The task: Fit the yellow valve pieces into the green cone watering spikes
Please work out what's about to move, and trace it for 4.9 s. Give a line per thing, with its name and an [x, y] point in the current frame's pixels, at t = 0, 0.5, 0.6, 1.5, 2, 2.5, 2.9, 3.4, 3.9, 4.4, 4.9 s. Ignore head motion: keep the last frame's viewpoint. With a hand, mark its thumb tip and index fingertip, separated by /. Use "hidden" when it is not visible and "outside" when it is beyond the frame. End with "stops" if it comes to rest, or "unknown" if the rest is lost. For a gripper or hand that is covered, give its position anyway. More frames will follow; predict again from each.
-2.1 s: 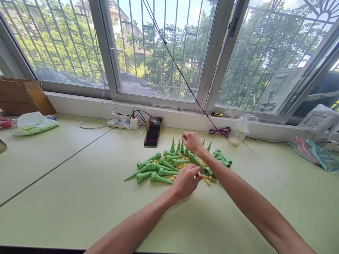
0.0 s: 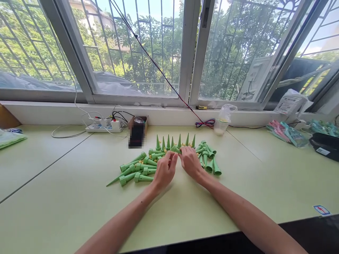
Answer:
green cone spike: [177, 150] [175, 154] [175, 154] [168, 158] [170, 159] [173, 160] [175, 162] [178, 164] stops
left hand: [177, 155]/[177, 160] [172, 151]/[171, 150] [173, 151]/[171, 150] [165, 149]/[165, 152] [168, 150]/[168, 153] [171, 152]/[171, 155] [174, 153]/[173, 157] [176, 155]/[175, 159] stops
right hand: [181, 153]/[180, 153] [175, 156]/[176, 157] [175, 156]/[176, 158] [178, 156]/[172, 151] [181, 159]/[171, 155] [180, 158]/[172, 156] [180, 158]/[175, 160] stops

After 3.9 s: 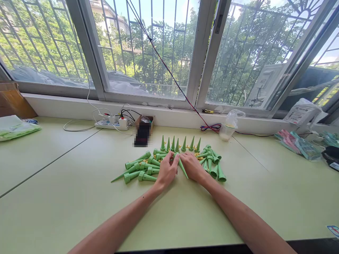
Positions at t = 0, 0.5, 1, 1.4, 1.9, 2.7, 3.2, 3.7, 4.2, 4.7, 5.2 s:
small yellow valve piece: hidden hidden hidden hidden hidden [180, 154] [183, 152] [187, 156] [187, 160] stops
left hand: [180, 155]/[178, 160] [181, 155]/[178, 160] [181, 156]/[179, 160] [182, 156]/[179, 161] [180, 156]/[179, 160] [178, 155]/[177, 158] [180, 157]/[180, 161] [181, 157]/[180, 161] [184, 156]/[181, 159] [186, 158]/[182, 160] [186, 159]/[182, 159]
right hand: [184, 161]/[178, 162] [182, 161]/[179, 162] [183, 160]/[180, 162] [183, 159]/[181, 162] [185, 161]/[182, 162] [182, 158]/[176, 160] [189, 155]/[180, 154] [190, 155]/[186, 155] stops

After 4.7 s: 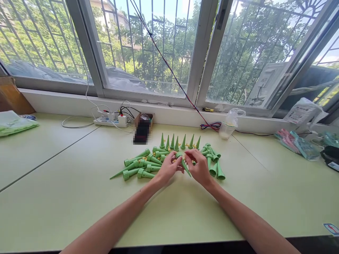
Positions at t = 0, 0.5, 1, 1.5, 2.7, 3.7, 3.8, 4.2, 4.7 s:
left hand: [185, 156]/[181, 158] [185, 157]/[182, 157] [187, 158]/[182, 158] [188, 161]/[182, 159] [190, 164]/[183, 159] [189, 163]/[182, 158] stops

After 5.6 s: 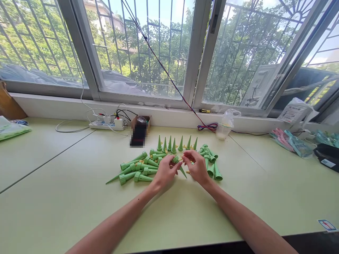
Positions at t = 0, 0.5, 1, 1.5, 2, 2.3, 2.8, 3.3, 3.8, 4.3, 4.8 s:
left hand: [184, 162]/[179, 163] [182, 162]/[179, 159] [183, 163]/[179, 160] [184, 164]/[181, 163] [184, 165]/[182, 162] [184, 165]/[182, 163] [181, 160]/[176, 157] [182, 161]/[177, 159] [182, 162]/[178, 159] [184, 164]/[180, 160] [183, 161]/[177, 159]
right hand: [184, 157]/[183, 156] [185, 156]/[184, 157] [184, 156]/[184, 158] [185, 156]/[184, 159] [185, 155]/[184, 160] [185, 155]/[184, 161] [183, 157]/[181, 158] [183, 158]/[182, 161] [184, 158]/[183, 163] [185, 157]/[186, 166] [184, 156]/[183, 161]

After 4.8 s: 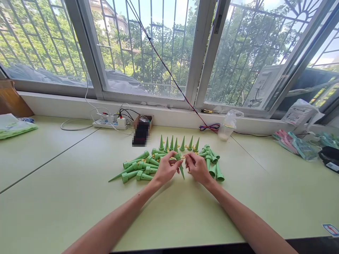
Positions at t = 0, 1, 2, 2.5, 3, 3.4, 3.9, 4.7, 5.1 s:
left hand: [185, 161]/[179, 158] [186, 163]/[181, 159] [186, 165]/[183, 163] [187, 165]/[185, 163] [185, 160]/[180, 160] [184, 158]/[178, 158] [186, 161]/[180, 158] [185, 163]/[181, 159] [187, 164]/[183, 160]
right hand: [186, 156]/[185, 161] [185, 157]/[185, 164] [186, 156]/[185, 161] [186, 156]/[186, 159] [185, 157]/[183, 156] [184, 158]/[181, 155] [185, 158]/[182, 156] [186, 157]/[188, 166] [186, 157]/[190, 167]

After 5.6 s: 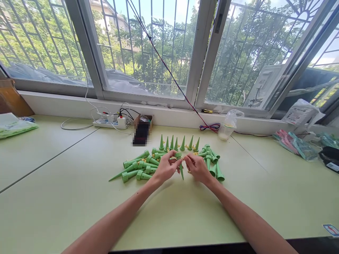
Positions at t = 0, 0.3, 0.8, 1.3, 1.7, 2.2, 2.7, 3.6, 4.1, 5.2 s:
right hand: [185, 157]/[185, 165] [183, 159]/[185, 167] [185, 157]/[188, 171] [186, 157]/[190, 171] [186, 156]/[190, 169] [184, 159]/[181, 156] [182, 162]/[182, 163] [185, 159]/[186, 168] [185, 158]/[186, 168] [184, 158]/[187, 164]

